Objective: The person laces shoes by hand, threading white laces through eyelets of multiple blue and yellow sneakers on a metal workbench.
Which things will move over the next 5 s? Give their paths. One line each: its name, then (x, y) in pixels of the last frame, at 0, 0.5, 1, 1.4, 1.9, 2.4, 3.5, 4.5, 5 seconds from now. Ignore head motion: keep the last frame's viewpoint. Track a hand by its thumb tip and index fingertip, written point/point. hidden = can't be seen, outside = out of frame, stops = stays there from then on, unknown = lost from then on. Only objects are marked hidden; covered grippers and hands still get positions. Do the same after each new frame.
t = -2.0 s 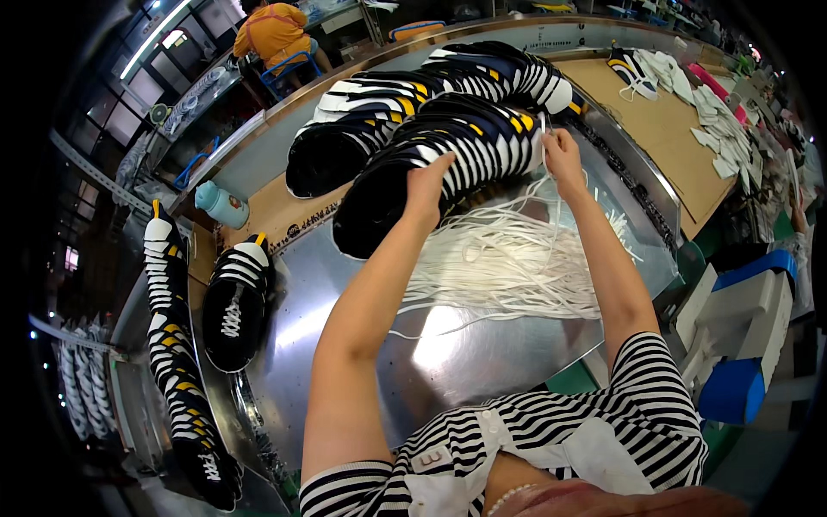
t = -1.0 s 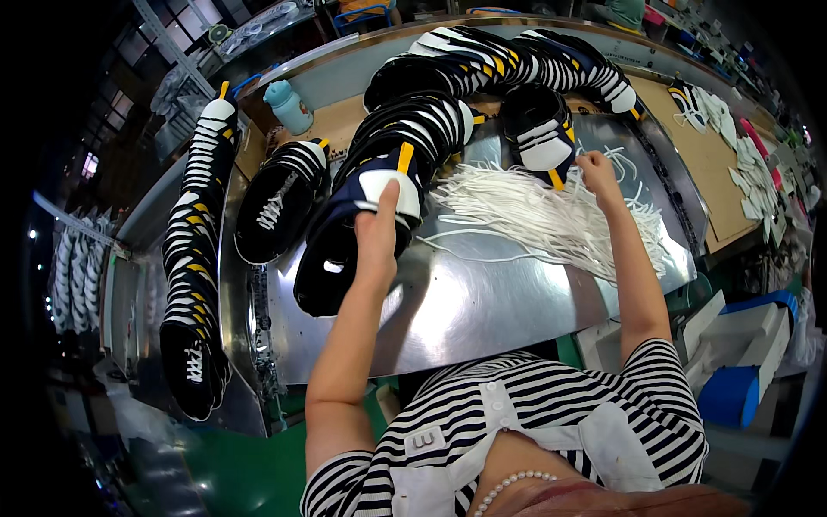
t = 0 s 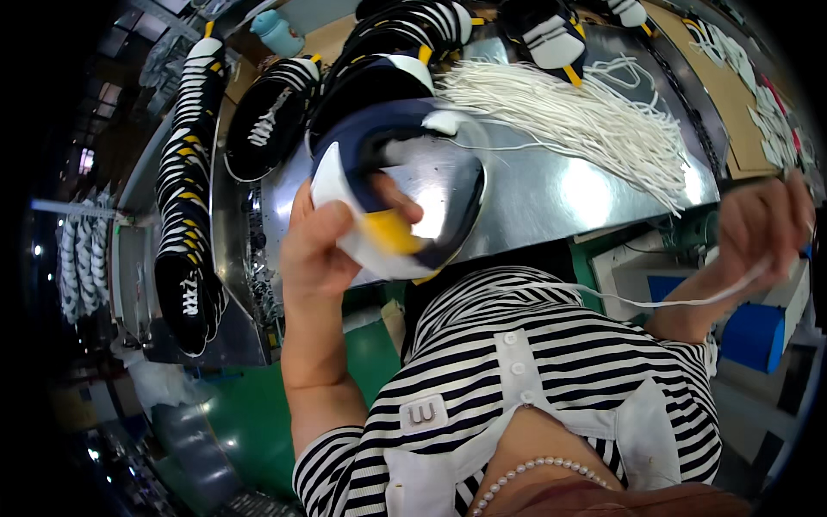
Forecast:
navy, white and yellow sneaker upper: (394, 187) (420, 198) (418, 196) (426, 189) (425, 193) (448, 207) (393, 154) (437, 195) (434, 193)
white shoelace: (659, 302) (486, 208) (477, 204) (482, 209) (471, 208) hidden (457, 203) (489, 202) (478, 184)
lacing awl with wrapped handle: (531, 138) (481, 154) (481, 165) (486, 181) (478, 184) hidden hidden (496, 169) (519, 183)
left hand: (323, 203)/(372, 153) (408, 229)/(394, 208) (428, 163)/(460, 182) (453, 178)/(454, 179) (451, 184)/(454, 184) (487, 198)/(474, 184) (436, 182)/(433, 180) (454, 202)/(449, 194) (467, 190)/(453, 197)
right hand: (803, 214)/(799, 227) (465, 158)/(462, 159) (463, 169)/(459, 175) (466, 188)/(467, 195) (482, 183)/(479, 182) (489, 167)/(485, 155) (509, 146)/(505, 146) (480, 177)/(473, 164) (492, 184)/(496, 182)

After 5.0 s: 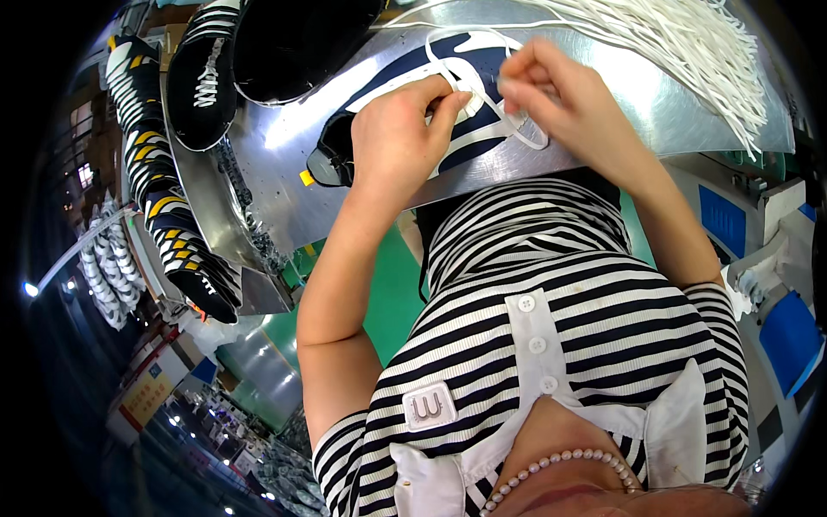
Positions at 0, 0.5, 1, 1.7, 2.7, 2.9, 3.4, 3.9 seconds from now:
navy, white and yellow sneaker upper: (420, 106) (427, 107) (401, 112) (425, 98) (459, 77) (446, 81) (438, 97) (441, 88)
white shoelace: (481, 90) (483, 70) (499, 171) (506, 147) (454, 98) (496, 93) (505, 99) (501, 98)
lacing awl with wrapped handle: (545, 88) (585, 54) (629, 20) (544, 41) (573, 31) (550, 51) (519, 52) (548, 73)
left hand: (467, 97)/(450, 106) (467, 126)/(463, 104) (440, 152)/(452, 139) (429, 95)/(428, 88) (376, 69)/(370, 57) (463, 54)/(455, 48) (461, 51)/(471, 82) (468, 71)/(461, 68)
right hand: (503, 91)/(510, 84) (505, 115)/(511, 104) (594, 37)/(583, 19) (502, 57)/(521, 33) (540, 41)/(564, 14) (515, 62)/(505, 47) (486, 64)/(487, 41) (508, 70)/(511, 59)

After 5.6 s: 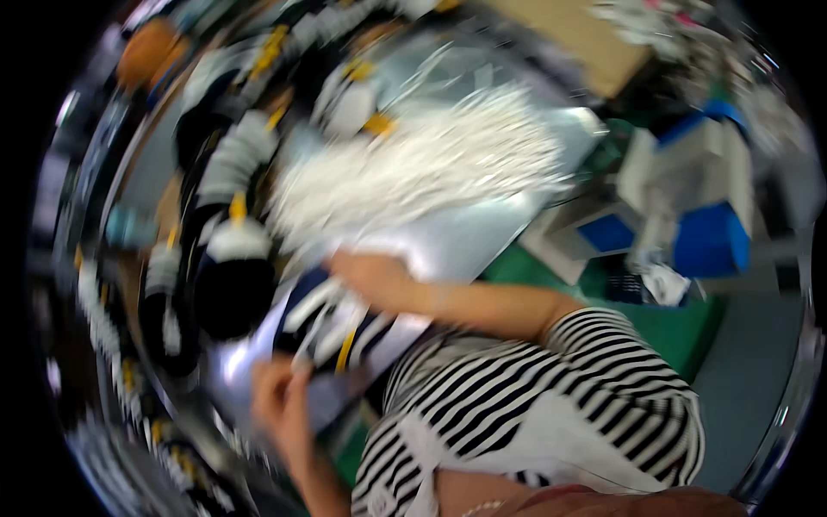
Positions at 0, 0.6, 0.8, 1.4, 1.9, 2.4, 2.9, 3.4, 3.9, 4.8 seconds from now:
navy, white and yellow sneaker upper: (329, 323) (328, 306) (328, 306) (322, 312) (336, 323) (337, 330) (331, 331) (330, 328) (338, 316) (308, 295)
white shoelace: (323, 330) (346, 296) (345, 295) (336, 293) (368, 331) (363, 315) (355, 316) (356, 322) (358, 306) (339, 294)
lacing awl with wrapped handle: hidden (388, 302) (384, 304) (369, 308) (356, 310) (344, 286) (375, 290) (385, 282) (394, 274) (390, 277)
left hand: (299, 387)/(293, 385) (350, 320)/(331, 322) (354, 322)/(336, 322) (352, 327)/(332, 319) (371, 344)/(358, 345) (344, 320)/(307, 306) (341, 320)/(314, 320) (349, 327)/(327, 316) (332, 314)/(315, 305) (337, 313)/(326, 311)
right hand: (339, 282)/(331, 271) (377, 310)/(370, 297) (372, 311)/(369, 297) (350, 315)/(352, 300) (358, 324)/(346, 314) (335, 307)/(333, 305) (358, 302)/(356, 293) (351, 309)/(348, 295) (390, 294)/(386, 273) (374, 295)/(369, 286)

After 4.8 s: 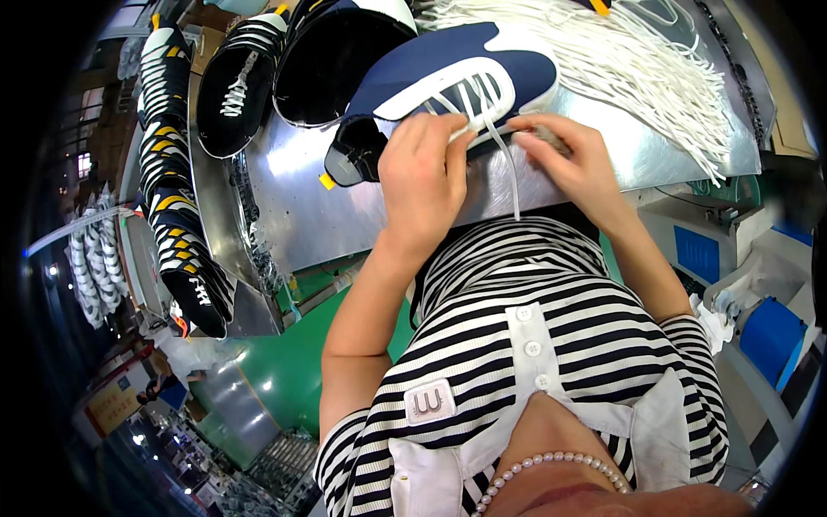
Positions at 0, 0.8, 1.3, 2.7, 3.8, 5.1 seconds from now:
navy, white and yellow sneaker upper: (446, 101) (452, 116) (452, 123) (455, 121) (465, 131) (452, 138)
white shoelace: (485, 116) (498, 138) (492, 109) (500, 120) (506, 130) (490, 146)
lacing awl with wrapped handle: (545, 134) (546, 189) (527, 88) (546, 150) hidden (566, 140)
left hand: (467, 136)/(460, 125) (472, 135)/(466, 119) (486, 142)/(467, 126) (495, 140)/(468, 132) (494, 155)/(481, 146) (480, 167)/(476, 160)
right hand: (520, 141)/(515, 130) (512, 205)/(507, 198) (491, 87)/(488, 79) (521, 147)/(528, 144) (527, 162)/(521, 148) (538, 153)/(532, 131)

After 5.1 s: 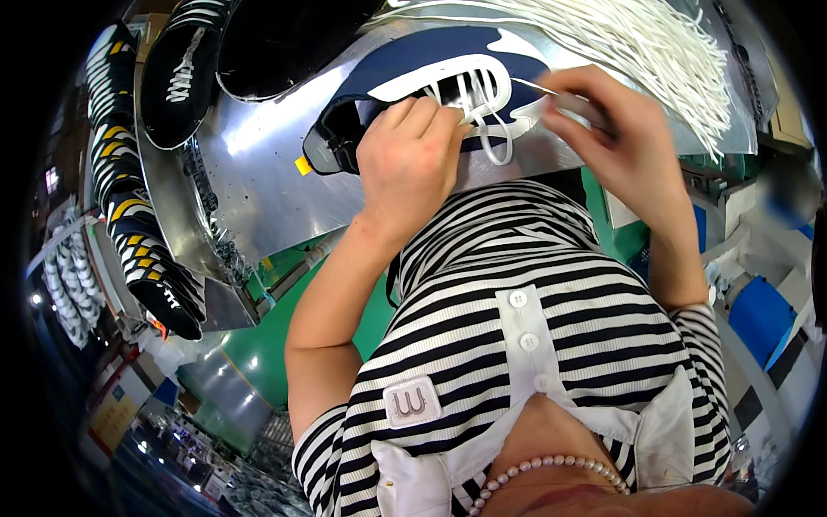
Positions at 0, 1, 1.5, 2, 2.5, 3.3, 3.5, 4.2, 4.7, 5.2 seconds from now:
navy, white and yellow sneaker upper: (433, 97) (457, 101) (434, 114) (426, 110) (431, 116) (421, 113) (435, 90) (460, 67) (440, 90) (439, 89)
white shoelace: (478, 106) (479, 112) (480, 115) (473, 120) (419, 119) (422, 112) (407, 92) (470, 64) (464, 86) (463, 82)
lacing awl with wrapped handle: (575, 106) (515, 78) (489, 69) (511, 100) (493, 86) (466, 69) (470, 76) (483, 101) (492, 120) (488, 113)
left hand: (466, 130)/(462, 123) (473, 140)/(468, 123) (461, 94)/(413, 70) (455, 104)/(417, 79) (408, 110)/(387, 79) (407, 128)/(396, 77) (401, 97)/(391, 61) (431, 47)/(417, 17) (437, 130)/(423, 110) (445, 120)/(433, 103)

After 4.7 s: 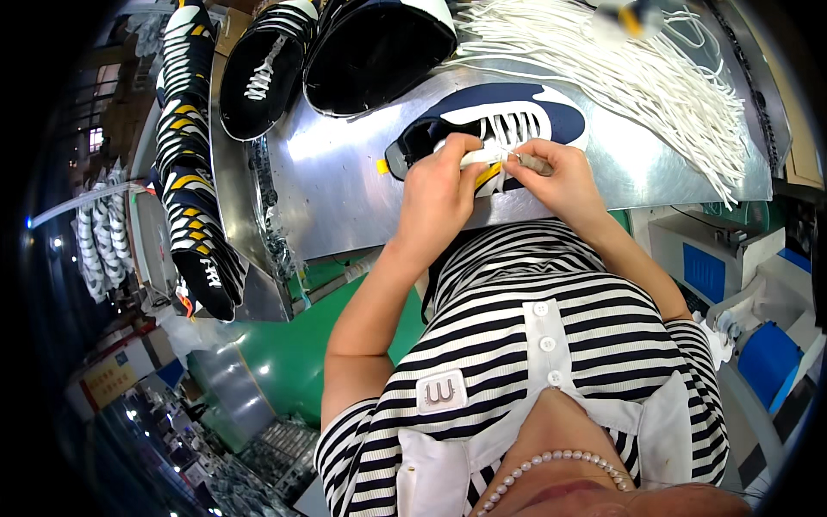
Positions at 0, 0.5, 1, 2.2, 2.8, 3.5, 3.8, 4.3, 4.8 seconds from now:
navy, white and yellow sneaker upper: (488, 133) (485, 133) (487, 131) (488, 154) (377, 167) (252, 89) (260, 75) stops
navy, white and yellow sneaker upper: (379, 57) (379, 57) (379, 57) (379, 57) (379, 57) (379, 57) (379, 57) (366, 136) (478, 135)
white shoelace: (508, 132) (506, 129) (505, 126) (518, 151) (433, 159) (248, 94) (257, 84) stops
white shoelace: hidden hidden hidden hidden hidden hidden (376, 242) (497, 225) (567, 182)
lacing awl with wrapped handle: (530, 163) (526, 156) (532, 134) (549, 102) (486, 97) (500, 109) (448, 178) (575, 156) (599, 117)
left hand: (483, 166)/(473, 148) (491, 159)/(482, 144) (503, 159)/(485, 143) (488, 201)/(477, 176) (320, 192)/(314, 159) (287, 45)/(262, 41) (329, 97)/(305, 89) (307, 154)/(280, 143) (523, 158)/(523, 131)
right hand: (509, 168)/(510, 164) (506, 158)/(511, 156) (516, 137)/(521, 131) (535, 107)/(538, 98) (471, 105)/(468, 98) (486, 118)/(490, 113) (444, 214)/(411, 198) (574, 166)/(543, 162) (581, 124)/(560, 109)

